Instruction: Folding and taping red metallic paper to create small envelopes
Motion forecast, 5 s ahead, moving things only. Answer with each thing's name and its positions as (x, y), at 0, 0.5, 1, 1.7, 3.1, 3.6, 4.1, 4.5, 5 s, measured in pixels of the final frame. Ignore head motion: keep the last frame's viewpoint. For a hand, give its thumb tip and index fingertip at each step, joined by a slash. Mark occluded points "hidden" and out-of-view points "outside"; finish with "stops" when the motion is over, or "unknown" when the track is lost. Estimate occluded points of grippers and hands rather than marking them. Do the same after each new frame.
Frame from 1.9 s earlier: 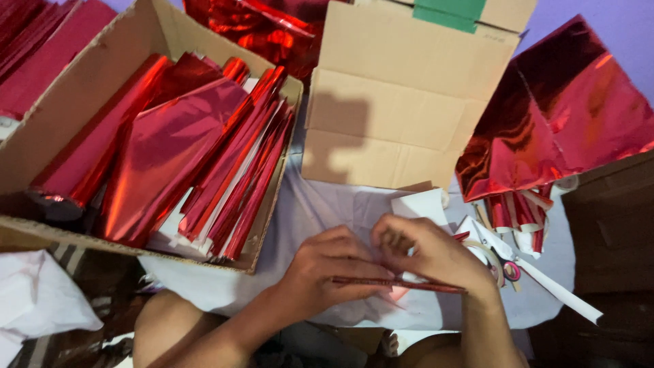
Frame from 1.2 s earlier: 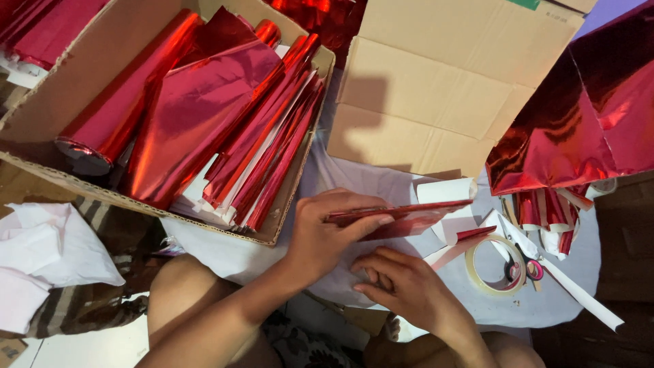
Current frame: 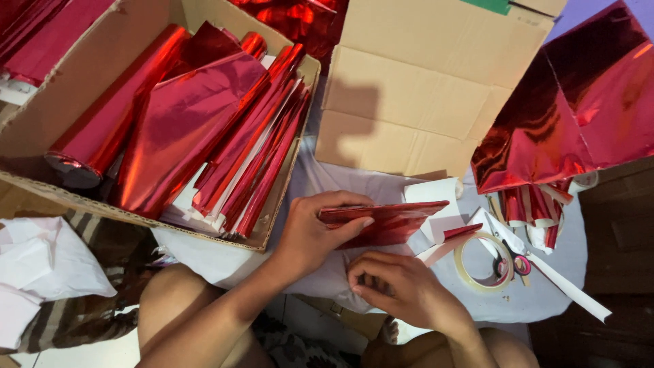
red foil envelope: (383, 223) (383, 234) (410, 236) (418, 230) (432, 215) (416, 240) (417, 237) (417, 237) (433, 228)
left hand: (364, 224)/(370, 204) (352, 203)/(356, 195) (383, 226)/(388, 172) (381, 235)/(390, 218) (389, 241)/(399, 209) (379, 235)/(394, 191) (374, 222)/(373, 195) (373, 229)/(371, 196) (376, 240)/(398, 224)
right hand: (358, 292)/(357, 287) (453, 295)/(456, 289) (464, 226)/(497, 199) (474, 230)/(522, 189) (473, 220)/(547, 186) (483, 223)/(553, 182) (489, 236)/(560, 200) (492, 227)/(544, 195) (483, 238)/(593, 265)

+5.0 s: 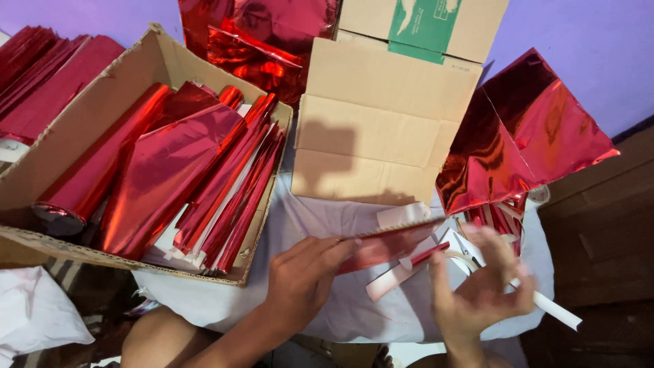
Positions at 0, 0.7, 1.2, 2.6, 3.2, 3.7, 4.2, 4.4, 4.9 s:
red foil envelope: (386, 246) (383, 247) (403, 239) (360, 214) (385, 219) (367, 211) (338, 199) (345, 199) (382, 246)
left hand: (338, 262)/(354, 245) (349, 260)/(351, 225) (358, 281)/(362, 266) (329, 236)/(336, 225) (340, 248)/(347, 242) (347, 258)/(344, 247) (343, 243)/(351, 237) (348, 252)/(353, 236) (340, 251)/(345, 228)
right hand: (436, 253)/(515, 265) (423, 248)/(473, 219) (438, 241)/(483, 200) (402, 269)/(477, 224) (434, 234)/(479, 202) (418, 241)/(466, 206) (365, 272)/(414, 223) (380, 267)/(441, 218) (422, 256)/(499, 222)

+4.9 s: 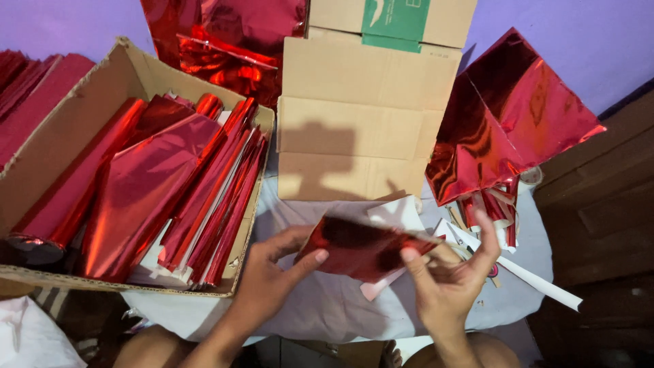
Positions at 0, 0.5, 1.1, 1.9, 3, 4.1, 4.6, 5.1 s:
red foil envelope: (366, 249) (364, 273) (364, 272) (369, 276) (364, 277) (370, 308) (372, 330) (375, 331)
left hand: (323, 259)/(327, 234) (337, 283)/(337, 278) (344, 287)/(340, 254) (333, 280)/(345, 254) (339, 279)/(340, 271) (346, 301)/(360, 265) (354, 319)/(369, 281) (357, 325)/(371, 287)
right hand: (406, 256)/(481, 216) (420, 264)/(466, 222) (415, 247)/(454, 206) (410, 261)/(459, 212) (401, 259)/(426, 234) (416, 271)/(423, 263) (387, 296)/(398, 277) (380, 295)/(392, 276)

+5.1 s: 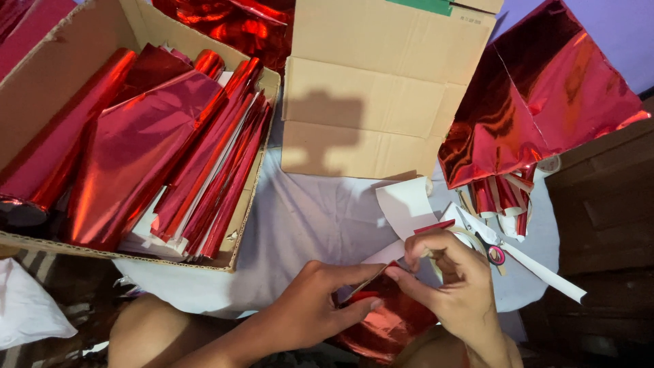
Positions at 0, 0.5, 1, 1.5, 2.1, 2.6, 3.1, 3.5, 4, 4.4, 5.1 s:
red foil envelope: (388, 315) (398, 325) (392, 341) (395, 320) (385, 317) (379, 270) (359, 222) (372, 208) (354, 195) (326, 166) (375, 205)
left hand: (371, 308)/(387, 270) (372, 322)/(390, 297) (369, 325)/(387, 295) (375, 315)/(397, 284) (374, 311)/(377, 285) (356, 263)/(366, 249) (307, 207)/(328, 216) (319, 215)/(327, 221) (331, 226)/(325, 236) (317, 208)/(313, 211) (331, 228)/(325, 212)
right hand: (394, 278)/(410, 259) (411, 285)/(413, 276) (397, 322)/(397, 310) (412, 255)/(402, 254) (392, 299)/(392, 294) (436, 230)/(439, 232) (392, 241)/(398, 259) (383, 244)/(382, 243) (368, 244)/(359, 226) (422, 205)/(416, 178) (379, 220)/(382, 223)

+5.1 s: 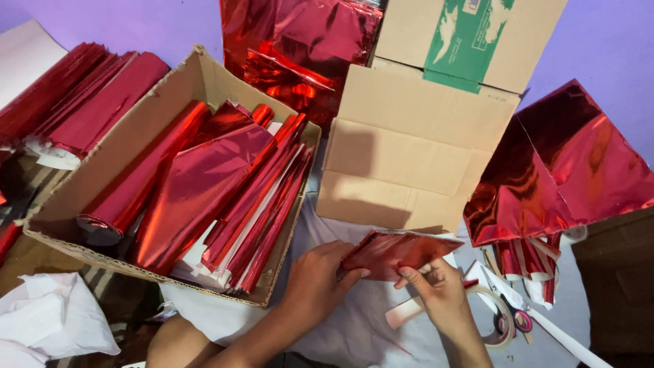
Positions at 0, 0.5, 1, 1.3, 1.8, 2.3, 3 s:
red foil envelope: (401, 256) (385, 242) (357, 239) stops
curled white-backed red foil scrap: (444, 262) (444, 262) (441, 271) (440, 270) (601, 280) (616, 287) (616, 288)
narrow white-backed red foil strip: (414, 308) (414, 308) (430, 303) (433, 304) outside (602, 262) (544, 306)
left hand: (362, 274)/(358, 258) (357, 276)/(352, 263) (365, 266)/(360, 215) (386, 285)/(390, 252) (413, 308)/(415, 289) (464, 317)/(477, 303) (506, 292)/(520, 275)
right hand: (406, 271)/(408, 275) (395, 269)/(412, 230) (476, 296)/(462, 266) (453, 308)/(447, 297) (612, 283)/(631, 279) (637, 306)/outside outside

